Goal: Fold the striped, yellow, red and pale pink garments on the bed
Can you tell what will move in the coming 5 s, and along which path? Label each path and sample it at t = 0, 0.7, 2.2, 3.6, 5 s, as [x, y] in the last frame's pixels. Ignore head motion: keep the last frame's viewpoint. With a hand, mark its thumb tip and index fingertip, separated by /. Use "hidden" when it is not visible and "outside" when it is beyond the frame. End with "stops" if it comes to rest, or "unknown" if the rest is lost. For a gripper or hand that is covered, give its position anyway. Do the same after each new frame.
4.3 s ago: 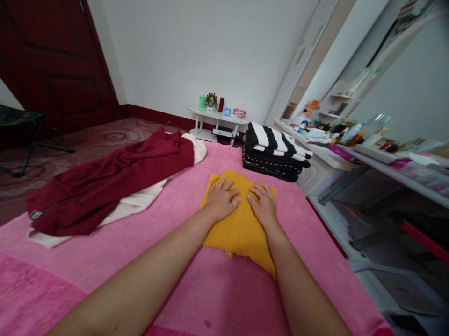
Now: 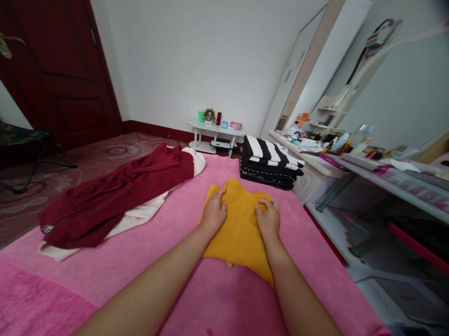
left hand: [223, 204]/[225, 191] [232, 212]/[243, 211] [244, 222]/[253, 218] [216, 196]/[221, 189] [207, 255]/[215, 235]
right hand: [259, 207]/[259, 200] [261, 208]/[266, 197] [255, 206]/[258, 203] [264, 201]/[267, 191] [249, 243]/[247, 225]

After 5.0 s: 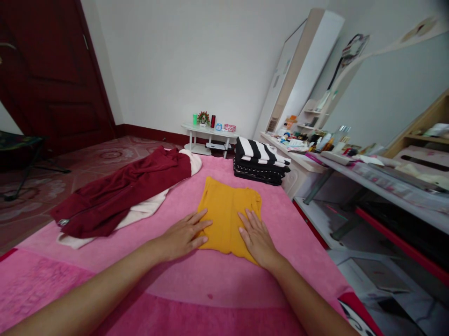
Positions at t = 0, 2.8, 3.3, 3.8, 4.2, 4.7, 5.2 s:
mustard yellow top: [228, 217] [226, 203] [225, 204] [242, 190] [242, 200] [236, 199] [275, 199]
left hand: [206, 238]/[212, 223] [189, 209]/[196, 209] [211, 209]/[203, 194] [258, 226]/[265, 202] [215, 187]/[215, 184] [213, 186]/[215, 184] unknown
right hand: [241, 229]/[240, 215] [270, 221]/[265, 213] [242, 207]/[250, 194] unknown

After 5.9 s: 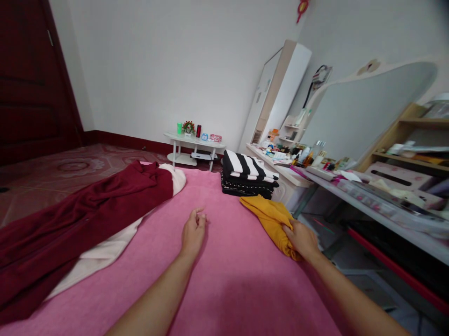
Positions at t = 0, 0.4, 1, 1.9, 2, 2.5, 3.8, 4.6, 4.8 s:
mustard yellow top: [274, 222] [271, 221] [272, 226] [280, 229] [280, 229] [277, 225] [273, 231] stops
dark red garment: [83, 224] [83, 224] [83, 224] [83, 224] [83, 224] [83, 224] [83, 224] [93, 215] [90, 214]
left hand: [204, 214]/[204, 209] [205, 215]/[204, 209] [206, 216]/[205, 209] [207, 219]/[206, 211] [206, 219]/[207, 211] [207, 220]/[207, 212] [210, 229]/[216, 225] [112, 205]/[104, 201] [107, 206]/[101, 208]
right hand: [286, 223]/[287, 224] [280, 224]/[281, 219] [289, 229]/[288, 222] [258, 222]/[256, 214] [261, 223]/[254, 215] [252, 222]/[250, 210] [214, 237]/[209, 224] [211, 235]/[209, 228] [211, 235]/[209, 228]

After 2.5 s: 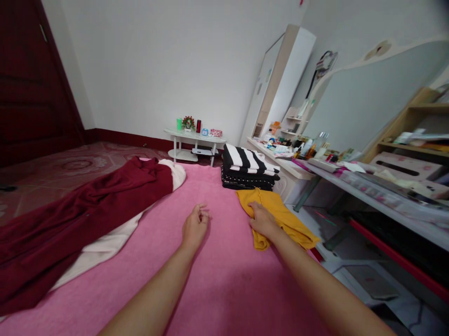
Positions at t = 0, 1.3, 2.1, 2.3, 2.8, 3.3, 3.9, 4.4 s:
dark red garment: [82, 218] [82, 218] [91, 210] [89, 209] [91, 193] [172, 236] stops
left hand: [206, 214]/[206, 205] [210, 222]/[215, 218] [111, 201]/[103, 197] [106, 201]/[100, 203] [145, 149]/[141, 153] [201, 228]/[204, 213] [197, 230]/[201, 214] [161, 214]/[154, 205]
right hand: [251, 215]/[250, 203] [213, 230]/[209, 218] [211, 228]/[209, 221] stops

